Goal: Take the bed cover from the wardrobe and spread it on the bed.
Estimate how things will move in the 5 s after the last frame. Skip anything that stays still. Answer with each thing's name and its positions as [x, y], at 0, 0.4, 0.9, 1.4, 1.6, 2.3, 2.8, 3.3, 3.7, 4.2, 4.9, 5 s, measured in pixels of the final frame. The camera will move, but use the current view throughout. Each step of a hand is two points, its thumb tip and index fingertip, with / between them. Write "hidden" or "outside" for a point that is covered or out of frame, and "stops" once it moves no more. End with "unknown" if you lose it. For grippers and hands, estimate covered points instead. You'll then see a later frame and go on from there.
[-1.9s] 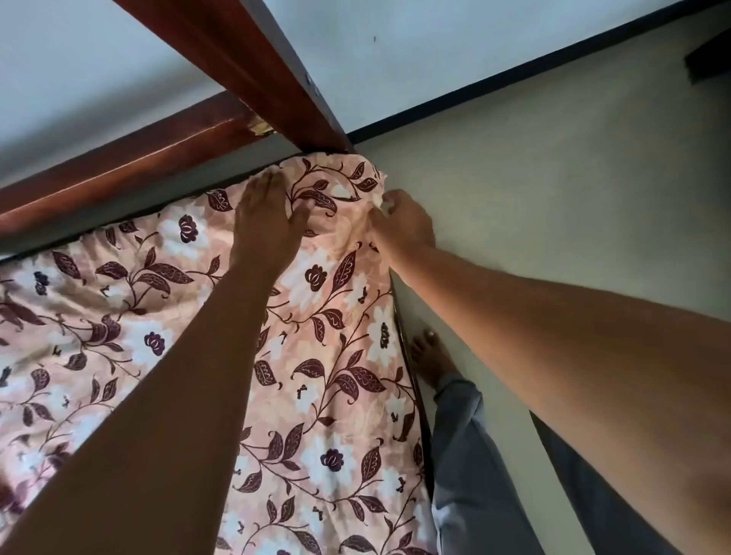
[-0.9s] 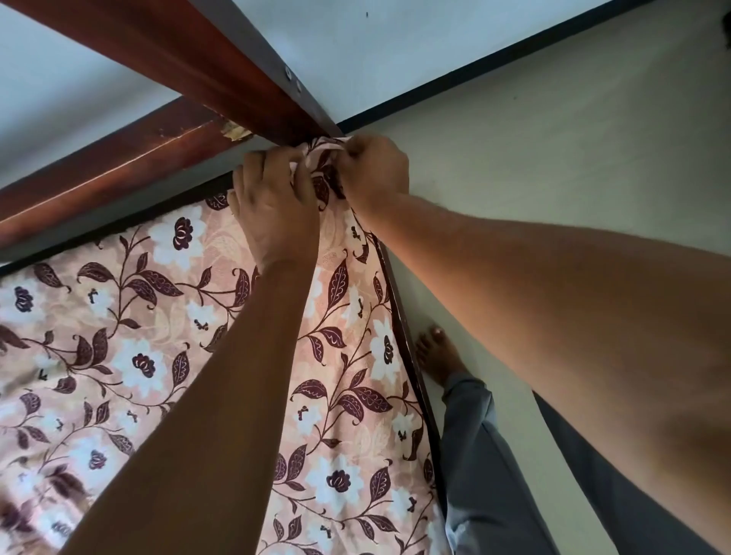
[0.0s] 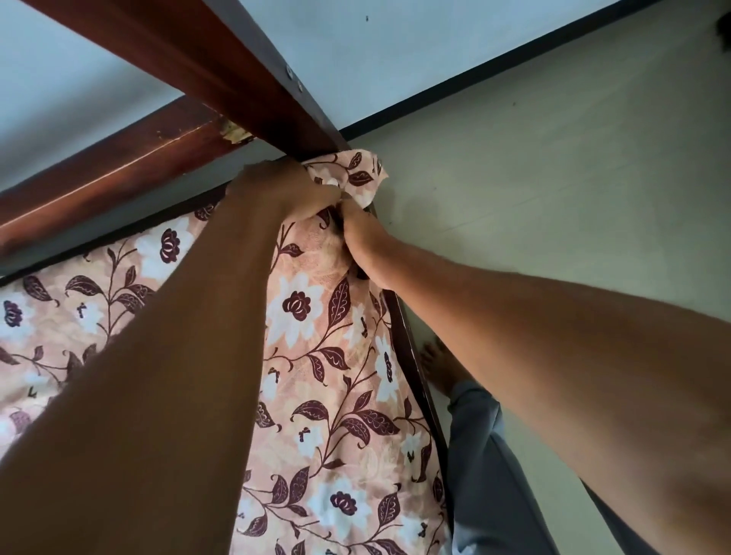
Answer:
pink floral bed cover: [286, 389] [280, 393] [307, 392] [295, 395] [289, 401] [268, 397] [124, 330] [310, 410] [165, 350] [172, 461] outside outside
left hand: [348, 184]/[301, 183] [330, 199]/[315, 209] [332, 207]/[317, 207] [344, 201]/[326, 219] [357, 212]/[333, 226] [343, 185]/[322, 173] [333, 221]/[314, 201] [334, 210]/[317, 190] [369, 192]/[359, 192] [375, 334]/[316, 306] [434, 429]/[368, 421] [413, 458]/[363, 447]
right hand: [344, 199]/[325, 207] [326, 191]/[304, 210] [353, 220]/[339, 193] [340, 217]/[330, 226] [336, 213]/[328, 214] [324, 250]/[318, 256] [333, 248]/[324, 264] [363, 227]/[356, 228] [347, 232]/[340, 258] [354, 215]/[359, 230] [389, 367]/[331, 345] [370, 380]/[346, 358]

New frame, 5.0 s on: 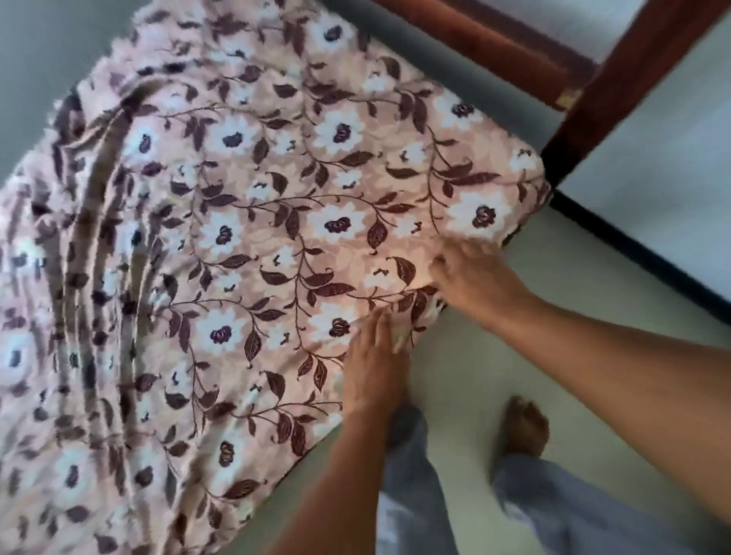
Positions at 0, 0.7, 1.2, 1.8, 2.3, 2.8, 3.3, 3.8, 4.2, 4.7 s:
pink floral bed cover: [211, 280] [220, 298] [233, 299] [224, 289] [209, 284] [206, 280] [232, 274] [229, 289] [253, 273] [216, 259]
left hand: [402, 343]/[382, 307] [338, 366]/[339, 353] [337, 406]/[337, 402] [291, 208]/[266, 187] [231, 174]/[200, 172] [204, 166]/[174, 158] [129, 217]/[114, 242] [86, 256]/[81, 274] [167, 209]/[131, 195] [231, 147]/[190, 113]
right hand: [440, 282]/[438, 261] [412, 325]/[423, 329] [392, 323]/[379, 308] [309, 217]/[285, 185] [273, 135]/[263, 91] [245, 144]/[237, 101] [250, 163]/[232, 119] [222, 181]/[202, 139] [233, 172]/[211, 122] [265, 87]/[281, 32]

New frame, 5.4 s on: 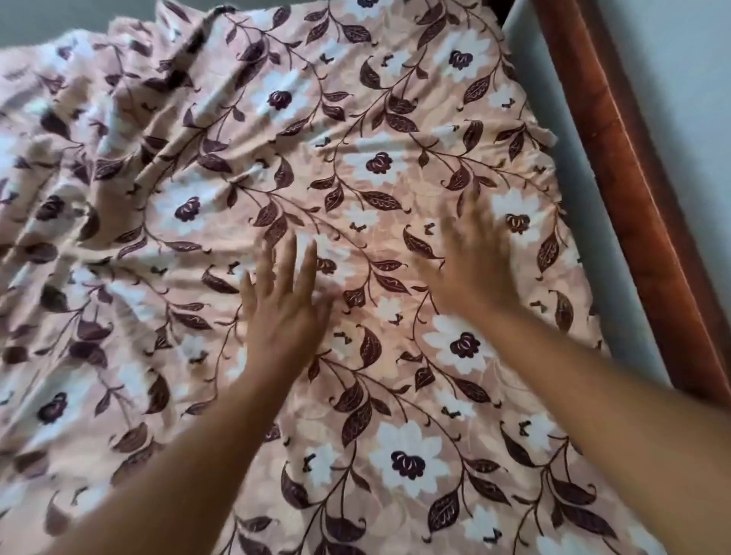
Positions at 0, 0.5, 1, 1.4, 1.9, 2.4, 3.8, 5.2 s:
pink floral bed cover: [217, 286] [163, 343] [136, 316] stops
left hand: [336, 287]/[311, 239] [281, 453]/[248, 398] outside unknown
right hand: [411, 253]/[446, 196] [365, 386]/[381, 312] outside/[82, 468] unknown

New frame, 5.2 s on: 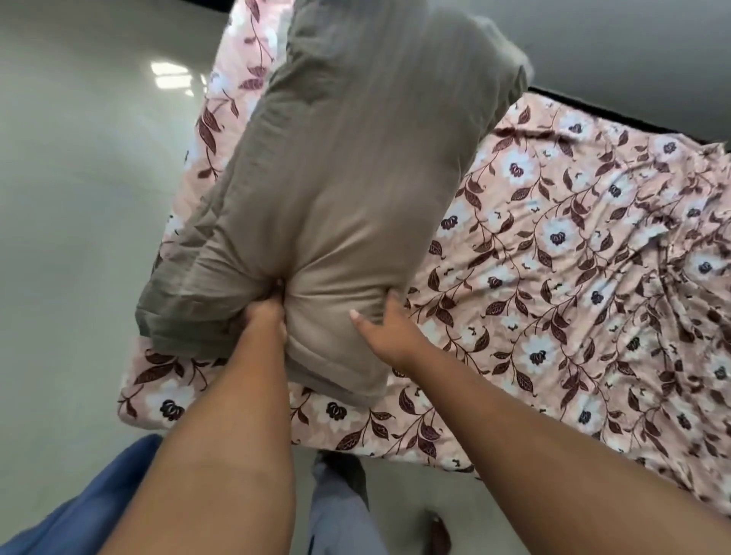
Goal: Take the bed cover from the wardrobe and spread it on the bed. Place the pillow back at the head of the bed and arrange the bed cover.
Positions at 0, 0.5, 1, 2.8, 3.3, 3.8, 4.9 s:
stack of two grey-brown pillows: [348, 189] [338, 194] [494, 304] hidden hidden hidden outside
left hand: [282, 272]/[275, 305] [270, 293]/[239, 318] [508, 391]/[471, 375] unknown
right hand: [349, 308]/[392, 286] [357, 325]/[400, 302] [636, 373]/[536, 394] unknown

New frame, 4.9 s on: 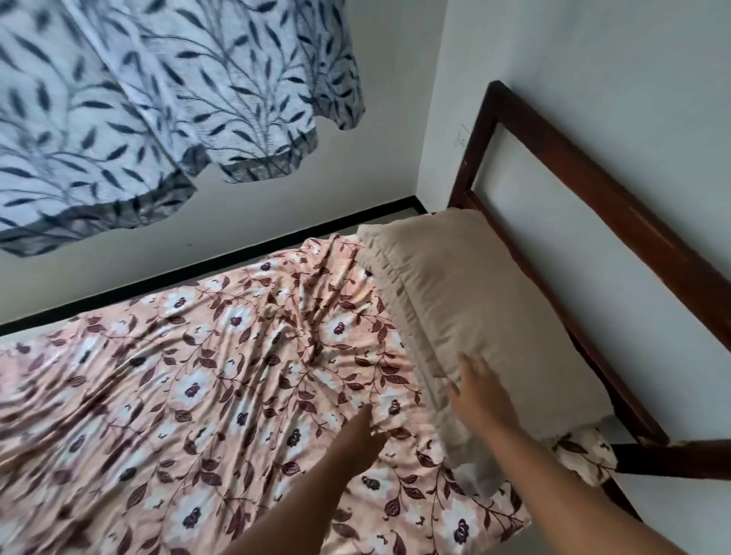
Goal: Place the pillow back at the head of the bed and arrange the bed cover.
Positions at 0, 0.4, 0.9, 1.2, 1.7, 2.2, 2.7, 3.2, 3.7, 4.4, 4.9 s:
stack of two grey-brown pillows: [485, 332] [303, 324] stops
left hand: [388, 434]/[370, 404] [152, 546]/[126, 491] outside outside outside outside outside outside outside outside outside
right hand: [448, 381]/[462, 354] [233, 482]/[253, 434] outside/[48, 524] outside outside outside outside outside outside outside outside

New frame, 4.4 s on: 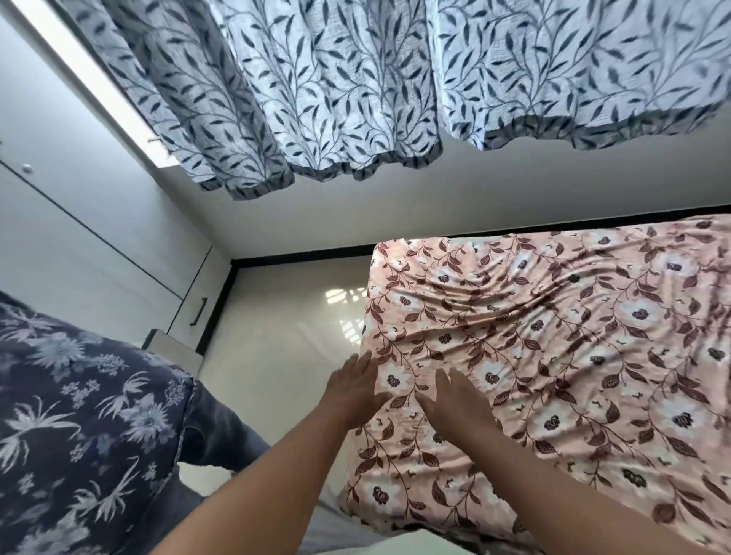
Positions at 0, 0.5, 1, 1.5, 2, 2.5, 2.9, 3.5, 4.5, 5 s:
pink floral bed cover: [583, 372] [583, 372] [583, 372] [583, 372] [583, 372] [583, 372] [583, 372] [560, 391] [547, 334] [527, 331]
left hand: [390, 390]/[374, 353] [410, 309]/[402, 280] [374, 232]/[378, 220] [373, 201]/[384, 187] [400, 220]/[420, 206] [391, 236]/[412, 224] [384, 229]/[403, 220] [427, 255]/[436, 256] [388, 250]/[401, 246] unknown
right hand: [418, 390]/[441, 367] [441, 320]/[468, 311] [396, 233]/[421, 230] [423, 190]/[450, 194] [418, 217]/[442, 227] [402, 247]/[424, 259] [395, 246]/[413, 260] [416, 281]/[435, 290] [392, 281]/[409, 287] [355, 305]/[378, 316]

